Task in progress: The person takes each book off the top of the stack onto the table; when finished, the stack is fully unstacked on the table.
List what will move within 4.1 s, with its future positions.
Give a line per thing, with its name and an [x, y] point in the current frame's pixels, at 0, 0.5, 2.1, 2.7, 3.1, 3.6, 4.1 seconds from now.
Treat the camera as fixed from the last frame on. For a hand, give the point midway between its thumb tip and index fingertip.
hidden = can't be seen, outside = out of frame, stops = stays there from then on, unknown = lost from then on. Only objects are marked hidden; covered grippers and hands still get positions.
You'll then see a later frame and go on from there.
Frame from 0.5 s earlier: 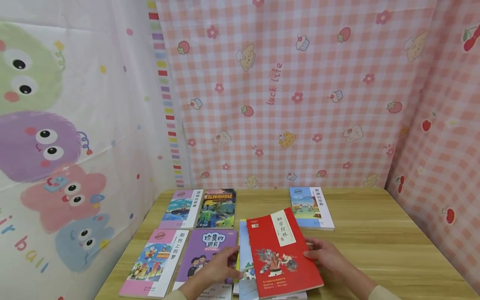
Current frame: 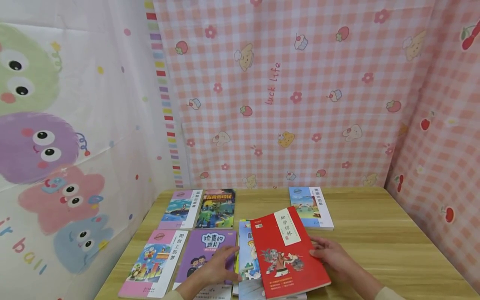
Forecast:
red book: [289, 251] [305, 238] [357, 215] stops
blue fairy tale book with girl on cover: [251, 260] [251, 260] [251, 260] [251, 260] [251, 260] [251, 260] [274, 260]
right hand: [305, 240] [320, 229] [379, 206] [363, 205] [332, 212] [297, 241] [293, 245]

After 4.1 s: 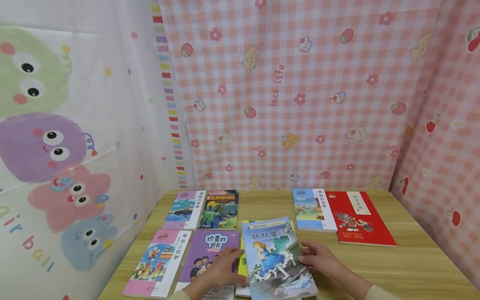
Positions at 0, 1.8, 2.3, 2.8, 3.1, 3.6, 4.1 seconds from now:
blue fairy tale book with girl on cover: [277, 259] hidden [341, 271] stops
yellow book: [243, 267] [243, 267] [243, 267] [243, 267] [243, 267] [243, 267] [269, 251]

